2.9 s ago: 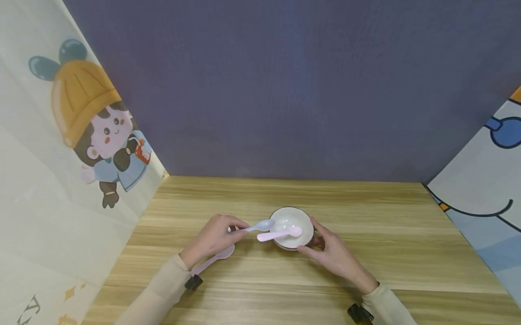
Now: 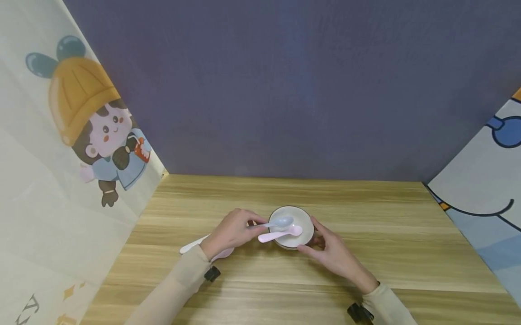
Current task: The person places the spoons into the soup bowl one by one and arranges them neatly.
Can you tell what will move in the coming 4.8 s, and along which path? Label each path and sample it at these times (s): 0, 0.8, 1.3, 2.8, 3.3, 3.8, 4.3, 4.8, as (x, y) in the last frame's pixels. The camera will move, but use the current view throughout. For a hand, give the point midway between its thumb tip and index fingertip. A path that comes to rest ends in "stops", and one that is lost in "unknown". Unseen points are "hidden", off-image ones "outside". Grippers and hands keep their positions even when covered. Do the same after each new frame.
lavender-blue plastic spoon: (271, 225) (277, 223) (277, 224) (284, 230) stops
left hand: (271, 230) (275, 228) (276, 228) (283, 232) (281, 233) (275, 231) (268, 232) (263, 232)

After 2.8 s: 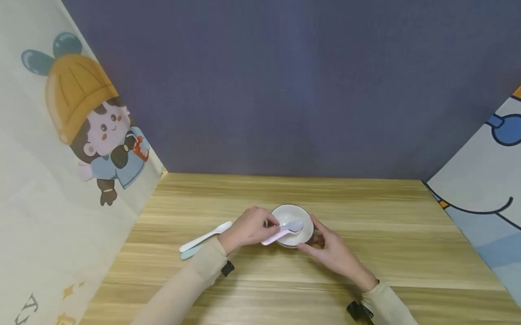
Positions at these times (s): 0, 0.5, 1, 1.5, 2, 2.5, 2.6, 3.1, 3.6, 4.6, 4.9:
left hand: (282, 230) (281, 232) (275, 229) (268, 231) (262, 230) (243, 231) (240, 231) (222, 231) (210, 231) (207, 239) (207, 239)

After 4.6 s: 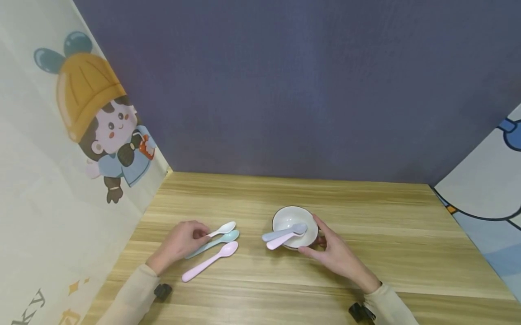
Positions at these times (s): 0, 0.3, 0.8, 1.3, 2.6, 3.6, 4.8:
white plastic spoon: (212, 234) (212, 234) (212, 234) (212, 234) (215, 232) (223, 229) (240, 231)
left hand: (211, 238) (210, 239) (211, 239) (211, 239) (213, 237) (222, 234) (238, 237)

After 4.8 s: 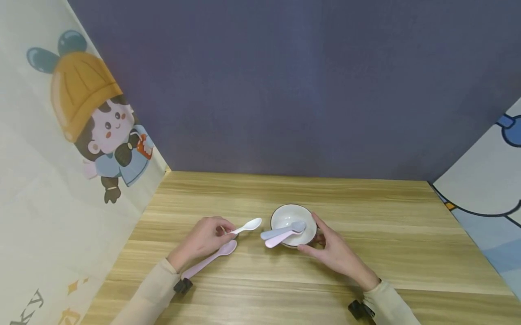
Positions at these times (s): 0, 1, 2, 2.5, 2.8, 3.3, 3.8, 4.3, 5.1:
white plastic spoon: (239, 230) (244, 228) (259, 225) (265, 223) (268, 223) (273, 223) (277, 222) (280, 221) (284, 222)
left hand: (237, 236) (242, 235) (256, 232) (261, 231) (266, 230) (272, 229) (274, 228) (277, 225) (283, 227)

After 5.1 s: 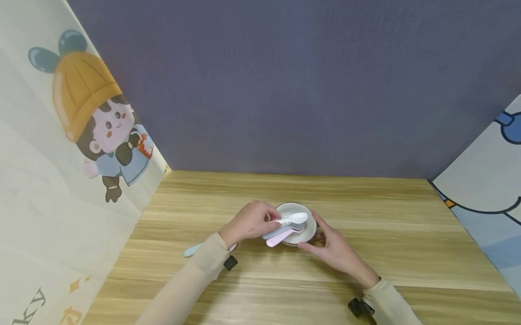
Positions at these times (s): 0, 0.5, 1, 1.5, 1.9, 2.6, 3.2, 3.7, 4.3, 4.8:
left hand: (284, 225) (284, 226) (285, 226) (286, 226) (286, 226) (283, 226) (278, 224) (272, 221) (260, 221) (253, 223)

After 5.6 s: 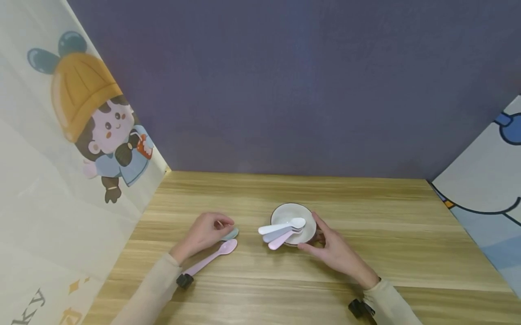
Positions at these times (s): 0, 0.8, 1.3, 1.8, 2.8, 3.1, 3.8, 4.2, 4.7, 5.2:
mint-green plastic spoon: (224, 237) (224, 237) (213, 241) (211, 242) (212, 242) (212, 242) (211, 241) (210, 239) (212, 237) (215, 235)
left hand: (234, 228) (221, 237) (216, 242) (212, 245) (211, 248) (211, 249) (211, 248) (210, 246) (211, 243) (213, 241)

